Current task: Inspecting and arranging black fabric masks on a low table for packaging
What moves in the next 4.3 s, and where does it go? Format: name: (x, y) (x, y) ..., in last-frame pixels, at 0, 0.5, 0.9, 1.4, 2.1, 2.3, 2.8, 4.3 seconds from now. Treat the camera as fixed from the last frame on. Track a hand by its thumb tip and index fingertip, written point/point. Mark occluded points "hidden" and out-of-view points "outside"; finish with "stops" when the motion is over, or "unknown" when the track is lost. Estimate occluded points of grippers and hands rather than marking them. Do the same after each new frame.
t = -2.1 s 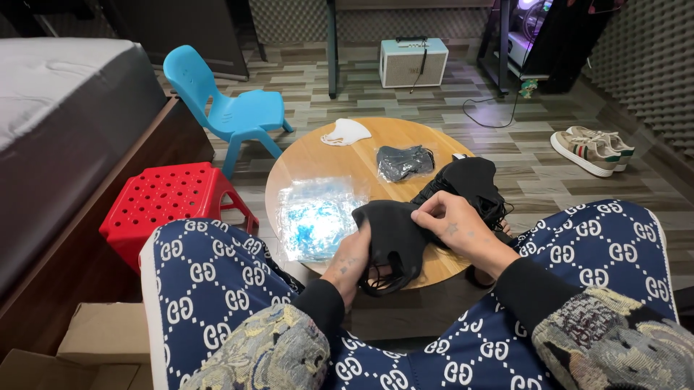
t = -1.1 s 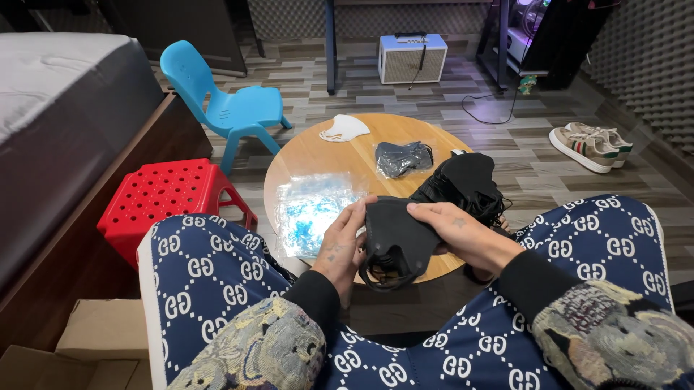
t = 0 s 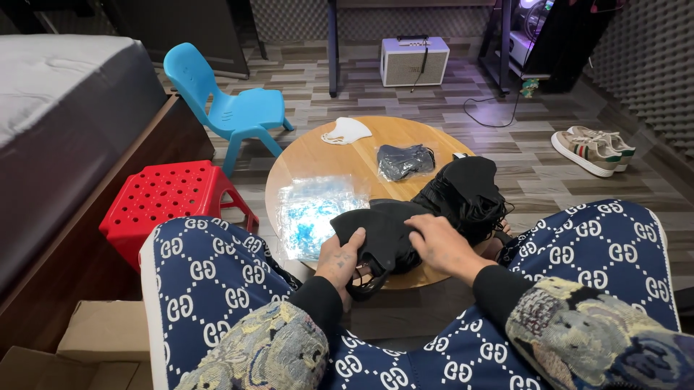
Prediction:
stack of black fabric masks: (371, 238) (368, 238) (366, 239) (366, 240) (378, 240) (384, 243) (392, 242) (395, 239)
black fabric mask: (403, 220) (403, 220) (404, 224) (405, 225) (396, 231) (396, 233) (395, 234) hidden
left hand: (364, 225)/(359, 232) (359, 224)/(352, 229) (360, 225)/(351, 231) (361, 226)/(353, 232) (371, 223)/(371, 232) (380, 220)/(380, 232) (374, 198)/(374, 217) (379, 210)/(385, 222)
right hand: (414, 233)/(407, 224) (412, 250)/(408, 240) (417, 239)/(420, 238) (431, 218)/(432, 214) (431, 213)/(424, 210) (428, 219)/(429, 217) (428, 221)/(426, 220) (414, 209)/(405, 217)

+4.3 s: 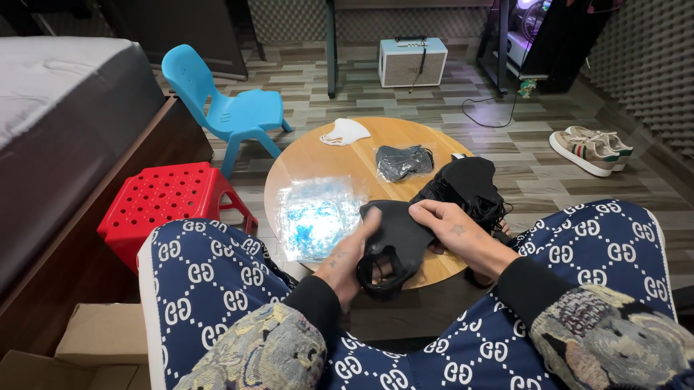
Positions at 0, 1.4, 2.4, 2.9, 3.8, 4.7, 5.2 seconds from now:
stack of black fabric masks: (393, 241) (360, 237) (362, 236) (370, 230) (383, 239) (396, 242) (396, 244)
black fabric mask: hidden (400, 226) (408, 219) (411, 235) (398, 237) hidden hidden
left hand: (376, 212)/(382, 223) (353, 226)/(345, 231) (356, 225)/(347, 231) (368, 224)/(364, 229) (381, 216)/(374, 225) (366, 207)/(375, 201) (391, 231)/(383, 230)
right hand: (411, 210)/(403, 218) (408, 240)/(410, 238) (437, 218)/(437, 214) (434, 209)/(429, 209) (415, 219)/(422, 212) (410, 210)/(406, 228) (408, 211)/(408, 222)

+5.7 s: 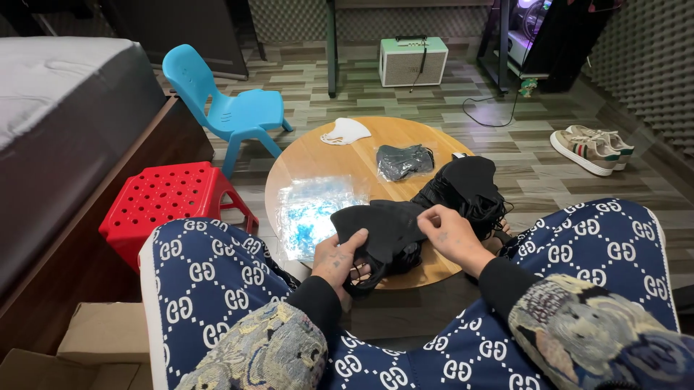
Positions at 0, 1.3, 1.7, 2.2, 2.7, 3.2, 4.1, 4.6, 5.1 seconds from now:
stack of black fabric masks: (367, 236) (363, 232) (366, 232) (379, 237) (386, 236) (398, 238) (407, 242) stops
black fabric mask: (399, 221) (439, 204) (388, 234) (384, 229) (388, 230) hidden hidden hidden hidden
left hand: (365, 231)/(357, 238) (360, 225)/(352, 232) (368, 226)/(367, 233) (379, 229)/(376, 234) (378, 215)/(376, 231) (368, 195)/(371, 201) (383, 228)/(375, 225) (318, 216)/(301, 218) (296, 235)/(273, 238)
right hand: (419, 220)/(421, 221) (472, 192)/(467, 190) (423, 219)/(416, 215) (413, 217)/(423, 212) (419, 217)/(423, 221) (417, 208)/(407, 222) (411, 216)/(413, 211) (418, 233)/(419, 233) (421, 237)/(415, 242)

